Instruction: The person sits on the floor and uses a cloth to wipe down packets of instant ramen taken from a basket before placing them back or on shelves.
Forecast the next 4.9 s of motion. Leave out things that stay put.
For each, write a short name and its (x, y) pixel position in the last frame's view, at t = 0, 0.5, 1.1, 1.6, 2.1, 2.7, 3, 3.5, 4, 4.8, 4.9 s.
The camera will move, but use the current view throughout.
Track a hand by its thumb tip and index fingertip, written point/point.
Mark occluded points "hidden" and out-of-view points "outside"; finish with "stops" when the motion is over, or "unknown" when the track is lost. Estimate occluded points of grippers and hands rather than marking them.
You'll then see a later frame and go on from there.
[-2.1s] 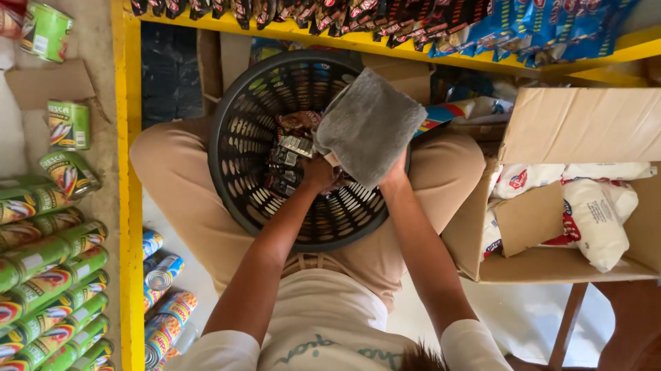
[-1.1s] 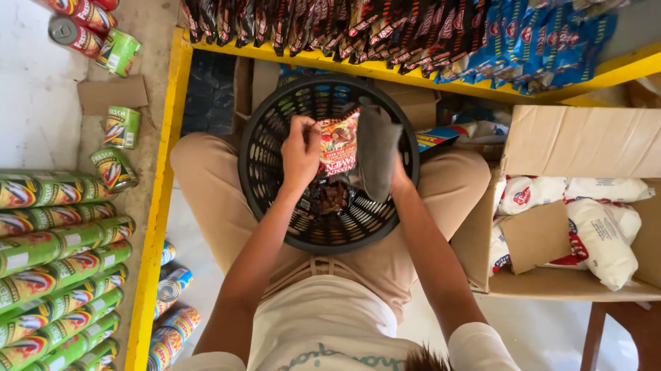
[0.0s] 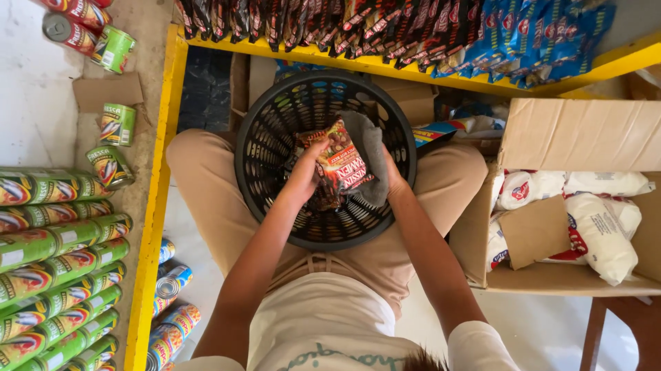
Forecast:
gray cloth: (372, 153) (366, 152) (331, 159) (333, 156) (335, 179) (332, 171) (334, 148) (340, 179) (345, 166) (314, 189) (327, 182)
red and black Nissin ramen packet: (341, 160) (295, 140) (313, 161) (321, 162) (311, 166) (309, 172) (325, 202) (310, 178) (333, 206) (298, 182) (304, 188)
left hand: (323, 140)/(335, 141) (271, 132)/(273, 111) (311, 168)/(310, 138) (318, 180)/(322, 155) (303, 170)/(303, 140) (307, 179)/(310, 147) (321, 191)/(324, 176) (292, 173)/(319, 185) (324, 198)/(342, 189) (284, 183)/(317, 171) (287, 185)/(314, 170)
right hand: (374, 136)/(354, 135) (391, 142)/(365, 135) (336, 157)/(327, 150) (343, 156)/(331, 152) (351, 174)/(336, 170) (330, 180)/(333, 168) (345, 147)/(340, 141) (355, 179)/(343, 172) (359, 167)/(357, 151) (321, 201)/(334, 172) (327, 192)/(341, 167)

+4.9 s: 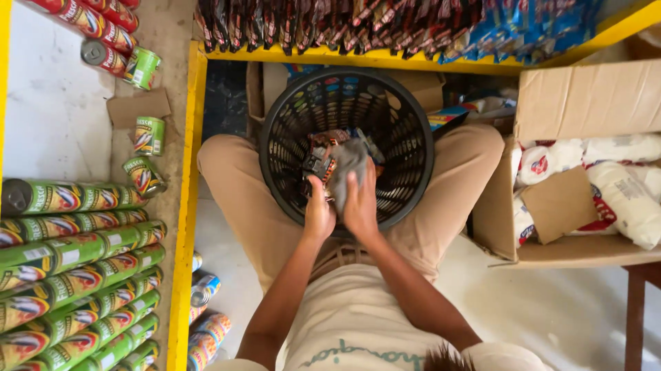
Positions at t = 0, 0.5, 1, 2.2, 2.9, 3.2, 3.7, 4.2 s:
gray cloth: (348, 167) (372, 168) (379, 148) (359, 159) (361, 168) (377, 168) (352, 159) (353, 167)
red and black Nissin ramen packet: (325, 177) (348, 179) (338, 194) (344, 200) (341, 198) (332, 189) (325, 175) (329, 174)
left hand: (309, 175)/(333, 160) (309, 185)/(328, 160) (321, 183)/(342, 179) (332, 192)/(345, 170) (312, 184)/(339, 170) (301, 179)/(326, 157) (330, 181)/(342, 165) (329, 178)/(327, 153)
right hand: (349, 176)/(361, 151) (383, 155)/(364, 152) (398, 141)/(384, 143) (373, 148)/(358, 153) (369, 153)/(355, 162) (392, 154)/(372, 149) (362, 165)/(365, 143) (356, 181)/(362, 163)

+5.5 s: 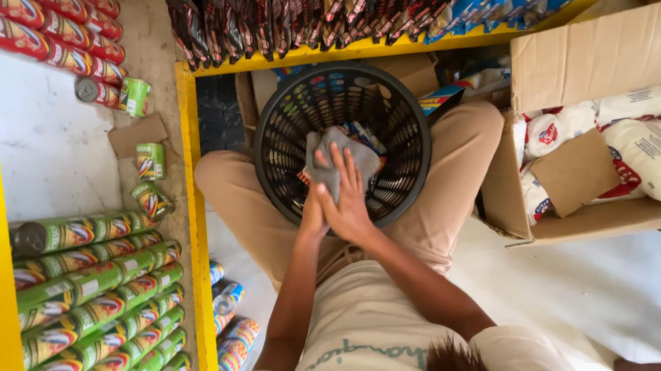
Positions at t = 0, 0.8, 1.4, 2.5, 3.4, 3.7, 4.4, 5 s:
gray cloth: (336, 160) (335, 148) (338, 168) (352, 146) (327, 159) (311, 155) (340, 151) (359, 182)
red and black Nissin ramen packet: (309, 177) (322, 184) (305, 173) (328, 185) (301, 172) (275, 158) (325, 186) (326, 181)
left hand: (311, 172)/(328, 157) (308, 178)/(326, 156) (297, 173)/(311, 153) (299, 178)/(319, 154) (293, 165)/(302, 139) (265, 165)/(276, 138) (294, 183)/(311, 159) (295, 176)/(295, 152)
right hand: (318, 190)/(329, 151) (329, 152)/(336, 125) (317, 200)/(331, 163) (351, 136)/(354, 132) (312, 196)/(309, 162) (300, 203)/(295, 165) (326, 136)/(323, 137) (355, 149)/(339, 161)

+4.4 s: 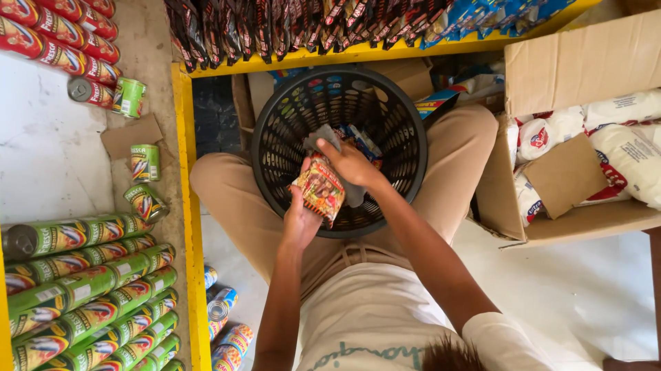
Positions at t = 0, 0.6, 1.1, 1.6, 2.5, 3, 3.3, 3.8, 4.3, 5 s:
gray cloth: (336, 155) (354, 186) (356, 175) (349, 168) (323, 156) (350, 166) (350, 166) (351, 168) (316, 160) (351, 159)
red and black Nissin ramen packet: (320, 189) (321, 185) (311, 172) (310, 172) (318, 183) (327, 179) (324, 172) (316, 175) (303, 164) (331, 168)
left hand: (290, 186)/(307, 162) (291, 179)/(291, 156) (329, 187)/(346, 157) (311, 173)/(298, 145) (306, 167)/(311, 150) (306, 165)/(327, 151) (319, 166)/(321, 150) (291, 162)/(309, 148) (281, 155)/(300, 140) (342, 167)/(331, 147)
right hand: (322, 140)/(319, 141) (350, 153)/(334, 165) (363, 145)/(343, 153) (379, 142)/(350, 142) (320, 158)/(318, 140) (352, 140)/(342, 148) (365, 140)/(349, 145) (368, 141)/(349, 145) (317, 186)/(318, 160) (357, 143)/(348, 132)

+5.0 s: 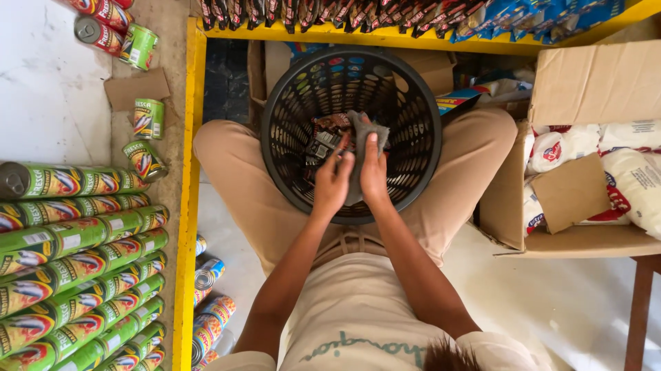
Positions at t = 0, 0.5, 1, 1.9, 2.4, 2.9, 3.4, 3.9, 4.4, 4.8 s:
gray cloth: (364, 149) (359, 165) (353, 182) (354, 138) (364, 133) (379, 137) (375, 141) (374, 144) (370, 150) (364, 156)
red and black Nissin ramen packet: (343, 157) (333, 156) (336, 163) (326, 150) (339, 139) (355, 145) (356, 138) (361, 154) (350, 164) (342, 178)
left hand: (355, 157)/(345, 134) (317, 138)/(323, 121) (332, 145)/(328, 129) (323, 144)/(343, 138) (332, 145)/(346, 127) (363, 167)/(371, 143) (367, 160)/(367, 128) (356, 159)/(372, 141) (338, 151)/(359, 132) (331, 155)/(360, 156)
right hand: (373, 135)/(364, 121) (380, 145)/(359, 144) (365, 150)/(341, 150) (340, 166)/(353, 132) (350, 151)/(362, 124) (404, 118)/(388, 105) (406, 124)/(370, 113) (402, 119)/(375, 119) (372, 149)/(375, 125) (375, 123)/(350, 130)

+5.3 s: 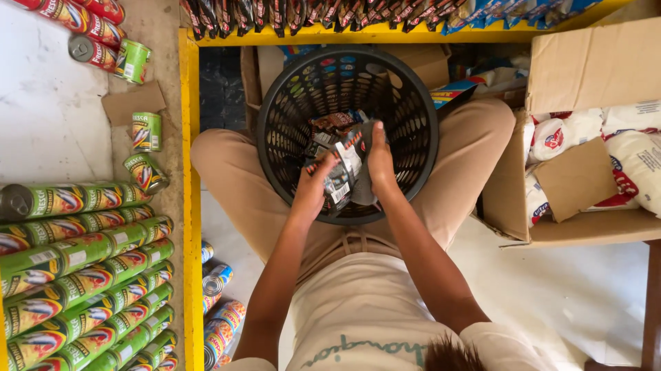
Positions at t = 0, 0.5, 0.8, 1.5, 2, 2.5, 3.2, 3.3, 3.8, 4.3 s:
gray cloth: (364, 167) (356, 144) (359, 143) (346, 145) (353, 136) (357, 159) (382, 127) (367, 131) (344, 132) (364, 146)
red and black Nissin ramen packet: (342, 168) (335, 159) (331, 151) (320, 138) (320, 142) (332, 150) (332, 161) (324, 169) (316, 146) (339, 167)
left hand: (335, 161)/(343, 146) (328, 155)/(335, 131) (323, 154)/(337, 130) (313, 149)/(312, 119) (309, 158)/(310, 127) (303, 159)/(313, 131) (308, 154)/(314, 134) (307, 158)/(326, 143) (313, 151)/(334, 142) (313, 159)/(336, 153)
right hand: (381, 125)/(361, 136) (349, 158)/(351, 132) (344, 158)/(350, 129) (351, 159)/(347, 136) (340, 153)/(343, 130) (369, 132)/(350, 133) (398, 133)/(383, 136) (362, 156)/(353, 133) (342, 154)/(339, 130) (359, 122)/(354, 122)

